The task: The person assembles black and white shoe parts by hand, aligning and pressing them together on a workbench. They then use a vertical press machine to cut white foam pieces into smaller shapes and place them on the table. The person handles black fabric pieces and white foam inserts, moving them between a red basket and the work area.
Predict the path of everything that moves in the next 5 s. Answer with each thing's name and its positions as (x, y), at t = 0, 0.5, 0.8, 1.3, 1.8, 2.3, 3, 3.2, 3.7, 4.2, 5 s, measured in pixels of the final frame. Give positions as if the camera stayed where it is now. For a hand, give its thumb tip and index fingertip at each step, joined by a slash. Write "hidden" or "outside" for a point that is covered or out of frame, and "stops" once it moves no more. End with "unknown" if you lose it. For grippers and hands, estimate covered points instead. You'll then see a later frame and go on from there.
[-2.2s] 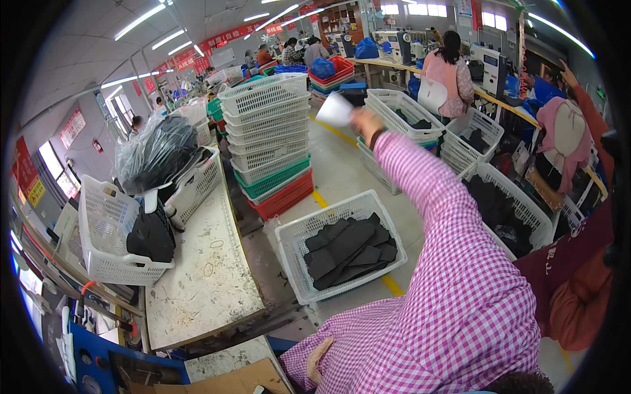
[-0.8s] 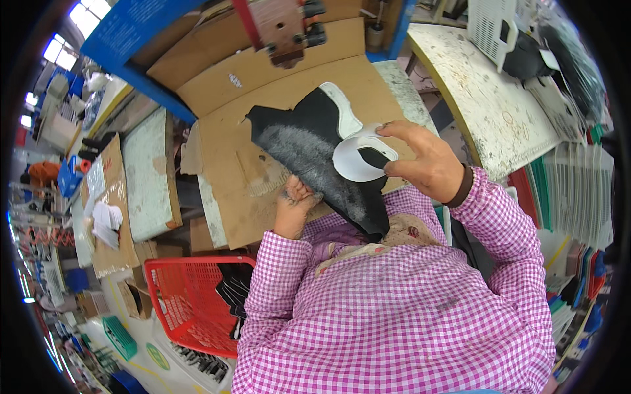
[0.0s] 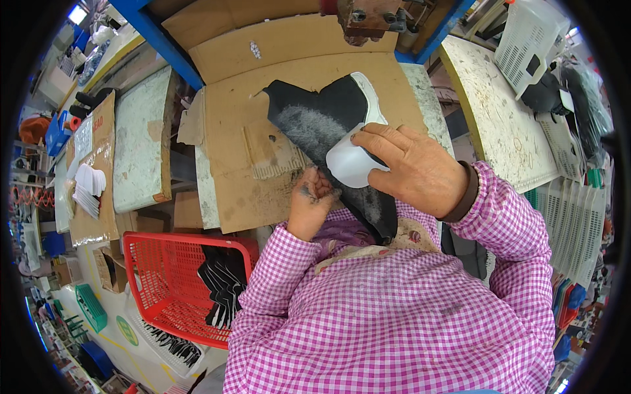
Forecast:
black shoe upper with white trim: (323, 126) (322, 125) (321, 125) (320, 125) (325, 124) (326, 121) (285, 115) (291, 115) (294, 137) (290, 142) (309, 142)
white half-oval foam insert: (351, 161) (346, 164) (345, 164) (344, 166) (343, 170) (335, 174) (290, 157) (291, 152) (300, 169) (295, 171) (301, 173)
left hand: (338, 193)/(329, 180) (338, 194)/(330, 180) (338, 194)/(330, 181) (335, 196)/(331, 175) (333, 167)/(329, 146) (336, 166)/(329, 149) (273, 143)/(262, 133) (272, 142)/(261, 135) (274, 160)/(267, 155) (279, 172)/(269, 162) (290, 188)/(282, 167)
right hand: (387, 186)/(385, 177) (382, 191)/(383, 181) (380, 192)/(382, 183) (379, 188)/(383, 181) (373, 189)/(378, 184) (360, 186)/(365, 180) (391, 174)/(376, 137) (381, 197)/(382, 173) (365, 198)/(350, 185) (324, 199)/(314, 173) (318, 180)/(300, 167)

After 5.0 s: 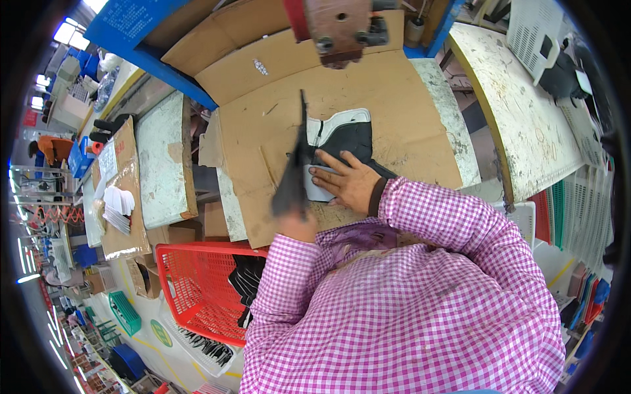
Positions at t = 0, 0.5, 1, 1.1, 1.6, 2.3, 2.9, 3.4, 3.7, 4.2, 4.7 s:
black shoe upper with white trim: (323, 153) (282, 125) (377, 119) (366, 125) (350, 140) (265, 182) (230, 314) (221, 305) hidden hidden hidden
white half-oval foam insert: (318, 184) (301, 153) (403, 148) (384, 157) (361, 170) (293, 195) hidden hidden hidden hidden hidden
left hand: (309, 200)/(299, 180) (257, 181)/(259, 174) (350, 206)/(348, 188) (358, 197)/(356, 181) (331, 187)/(327, 176) (301, 230)/(291, 216) (185, 319)/(183, 303) (229, 302)/(227, 296) (249, 286)/(247, 279) (239, 280)/(228, 273) (239, 228)/(225, 215)
right hand: (336, 190)/(318, 178) (360, 200)/(345, 175) (407, 145)/(402, 132) (395, 153)/(390, 139) (379, 164)/(378, 150) (304, 183)/(302, 163) (244, 295)/(227, 327) (305, 263)/(281, 266) (308, 263)/(290, 264) (326, 244)/(304, 242) (412, 181)/(403, 167)

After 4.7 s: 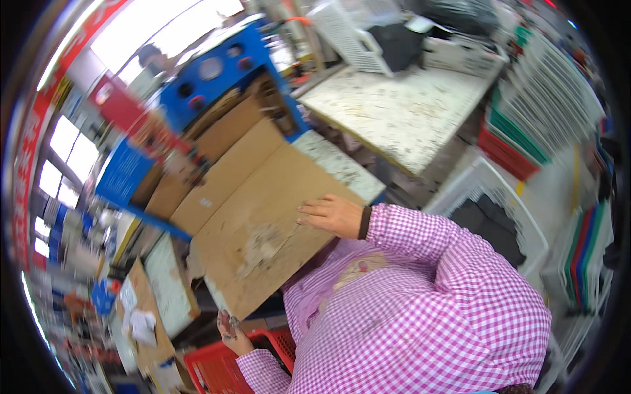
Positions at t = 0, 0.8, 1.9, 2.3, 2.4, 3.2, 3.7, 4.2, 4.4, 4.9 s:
rubber-banded bundle of white inserts: (144, 334) (144, 334) (144, 334) (144, 334) (144, 334) (148, 340) (151, 358) (134, 340) (175, 323) (292, 222)
left hand: (232, 319)/(220, 312) (280, 243)/(266, 225) (275, 220)/(271, 202) (203, 319)/(187, 309) (192, 334)/(174, 328) (161, 343)/(150, 344) (155, 332)/(145, 332) (164, 341)/(159, 339) (186, 353)/(185, 343) (310, 270)/(270, 237)
right hand: (319, 224)/(302, 218) (398, 192)/(389, 182) (364, 196)/(350, 184) (294, 250)/(278, 248) (282, 261)/(266, 262) (311, 243)/(299, 242) (313, 250)/(298, 246) (295, 268)/(281, 258) (253, 276)/(246, 252) (284, 206)/(283, 206)

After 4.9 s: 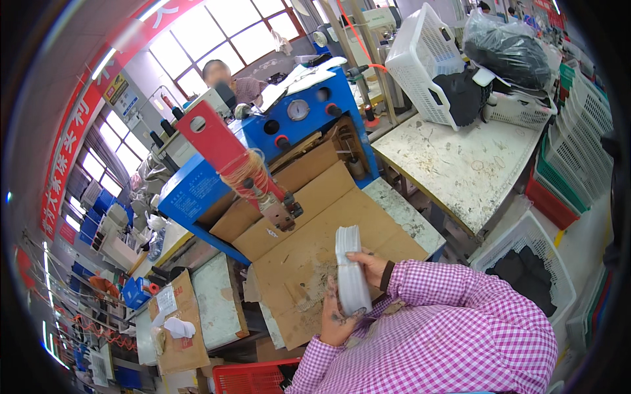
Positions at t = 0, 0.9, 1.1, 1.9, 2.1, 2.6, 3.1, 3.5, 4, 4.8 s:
rubber-banded bundle of white inserts: (351, 269) (418, 225) (433, 217) (459, 195) (458, 197) (435, 176) (447, 141) (438, 150) (426, 158) (426, 158)
loose stack of white inserts: hidden hidden hidden (465, 213) (461, 213) (521, 205) (530, 241) (509, 218) (416, 227) (328, 267)
left hand: (359, 309)/(330, 278) (420, 248)/(408, 222) (423, 241)/(415, 219) (460, 216)/(455, 192) (461, 213)/(455, 189) (442, 196)/(434, 169) (447, 165)/(438, 135) (437, 165)/(428, 145) (387, 224)/(423, 236) (306, 277)/(340, 264)
right hand: (345, 254)/(342, 251) (420, 216)/(418, 205) (438, 207)/(437, 200) (469, 199)/(471, 188) (463, 192)/(475, 187) (539, 197)/(533, 194) (553, 229)/(547, 223) (532, 203)/(520, 192) (428, 205)/(403, 196) (322, 233)/(309, 237)

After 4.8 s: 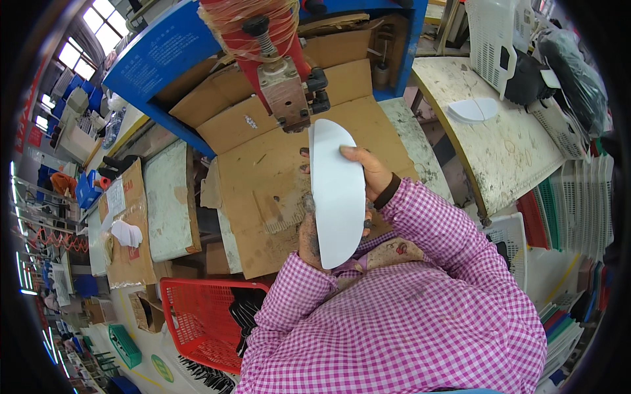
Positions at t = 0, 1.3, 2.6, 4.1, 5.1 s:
loose stack of white inserts: (338, 193) (310, 200) (291, 170) (370, 132) (353, 148)
left hand: (306, 202)/(352, 192) (280, 210)/(315, 193) (266, 170)/(299, 153) (375, 153)/(388, 148) (335, 150)/(355, 139)
right hand: (349, 147)/(318, 142) (458, 111)/(447, 94) (432, 155)/(430, 134) (379, 183)/(396, 167) (400, 179)/(399, 183)

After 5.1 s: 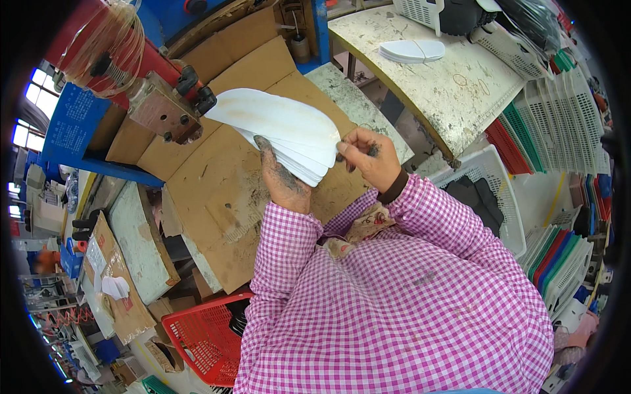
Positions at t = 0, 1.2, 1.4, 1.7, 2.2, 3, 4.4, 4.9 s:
loose stack of white inserts: (279, 131) (257, 176) (271, 189) (273, 194) (229, 162) (243, 173) (260, 193) (243, 161)
white half-oval foam insert: hidden hidden hidden hidden hidden hidden (369, 68) (354, 70)
left hand: (260, 140)/(281, 121) (234, 185)/(263, 164) (244, 205)/(280, 185) (253, 216)/(281, 198) (188, 148)/(210, 126) (227, 183)/(249, 158) (234, 209)/(270, 185) (196, 154)/(224, 131)
right hand: (340, 146)/(342, 151) (374, 26)/(374, 32) (375, 27)/(381, 28) (391, 21)/(394, 15) (379, 48)/(378, 37) (310, 213)/(314, 192) (400, 50)/(408, 36) (390, 67)/(390, 53)

